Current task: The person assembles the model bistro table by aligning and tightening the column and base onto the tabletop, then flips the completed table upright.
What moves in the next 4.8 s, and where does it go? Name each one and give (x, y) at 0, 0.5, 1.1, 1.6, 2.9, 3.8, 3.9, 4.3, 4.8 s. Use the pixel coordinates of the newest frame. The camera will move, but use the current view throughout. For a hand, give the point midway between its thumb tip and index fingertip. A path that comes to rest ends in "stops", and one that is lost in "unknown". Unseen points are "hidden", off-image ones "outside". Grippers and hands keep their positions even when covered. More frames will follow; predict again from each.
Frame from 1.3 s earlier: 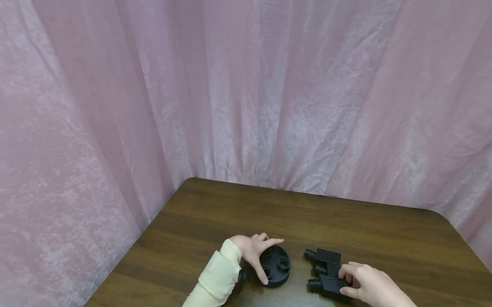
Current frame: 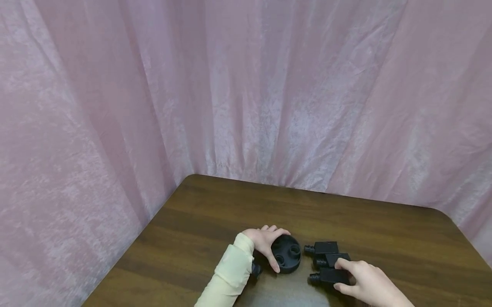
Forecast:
black square leg with threaded end: (332, 277) (316, 241) (302, 241) (301, 243) (294, 242) (295, 239) (296, 239) (299, 239) (301, 240)
right hand: (330, 279) (314, 242) (298, 236) (298, 241) (286, 236) (290, 228) (291, 227) (295, 229) (297, 231)

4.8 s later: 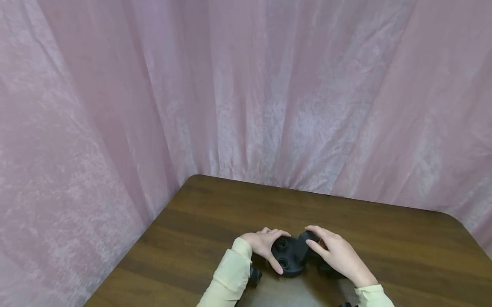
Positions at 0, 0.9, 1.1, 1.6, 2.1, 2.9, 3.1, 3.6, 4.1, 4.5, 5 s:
right hand: (301, 234) (308, 241) (306, 243) (307, 242) (296, 246) (293, 242) (293, 240) (302, 235) (300, 233) (300, 237) (302, 240)

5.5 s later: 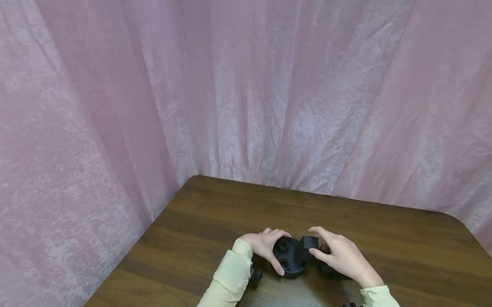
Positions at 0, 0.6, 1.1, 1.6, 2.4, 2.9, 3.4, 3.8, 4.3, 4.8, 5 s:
round black base with three sockets: (289, 258) (290, 251) (293, 243) (293, 247) (295, 250) stops
black square leg with threaded end: (307, 248) (305, 241) (305, 230) (306, 230) (306, 231) (306, 229) (306, 228) (307, 227) (307, 229) stops
black square leg with threaded end: (329, 269) (329, 269) (340, 266) (340, 267) (320, 242) (308, 247) (305, 248) (304, 249) (305, 252) (308, 256) (306, 257)
left hand: (286, 252) (286, 246) (288, 239) (285, 238) (286, 243) stops
right hand: (305, 240) (322, 244) (342, 265) (339, 261) (317, 239) (307, 242) (303, 242) (308, 238) (308, 239) (314, 246) (312, 246)

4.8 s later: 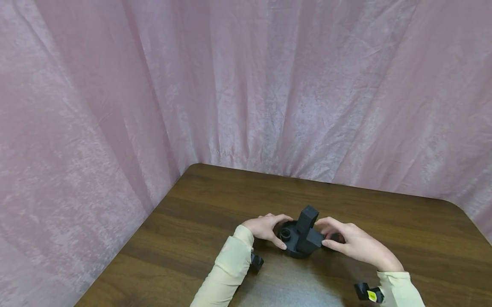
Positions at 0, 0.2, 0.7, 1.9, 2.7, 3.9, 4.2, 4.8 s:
right hand: (315, 233) (313, 233) (305, 236) (294, 233) (306, 229) (308, 238) (311, 241) (306, 237)

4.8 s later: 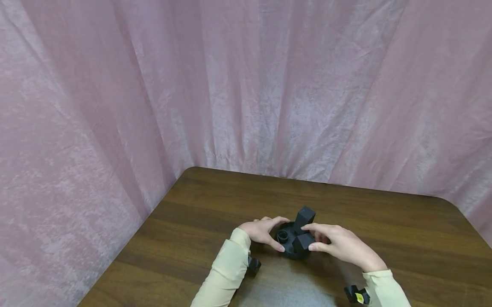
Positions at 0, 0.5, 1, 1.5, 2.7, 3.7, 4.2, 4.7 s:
round black base with three sockets: (293, 240) (293, 241) (296, 242) (300, 245) (304, 243) stops
black square leg with threaded end: (303, 243) (305, 242) (309, 243) (315, 245) hidden hidden hidden hidden
black square leg with threaded end: hidden hidden (335, 241) (342, 231) (309, 233) (306, 236) stops
right hand: (303, 238) (307, 236) (330, 241) (336, 231) (306, 231) (307, 231) stops

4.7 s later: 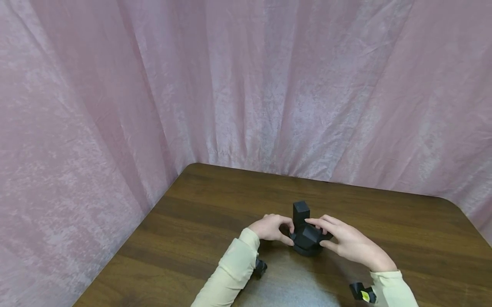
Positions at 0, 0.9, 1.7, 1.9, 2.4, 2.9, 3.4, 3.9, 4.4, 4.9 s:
right hand: (310, 232) (299, 237) (297, 234) (297, 233) (296, 226) (302, 224) (301, 224) (307, 225) (311, 235) (309, 234)

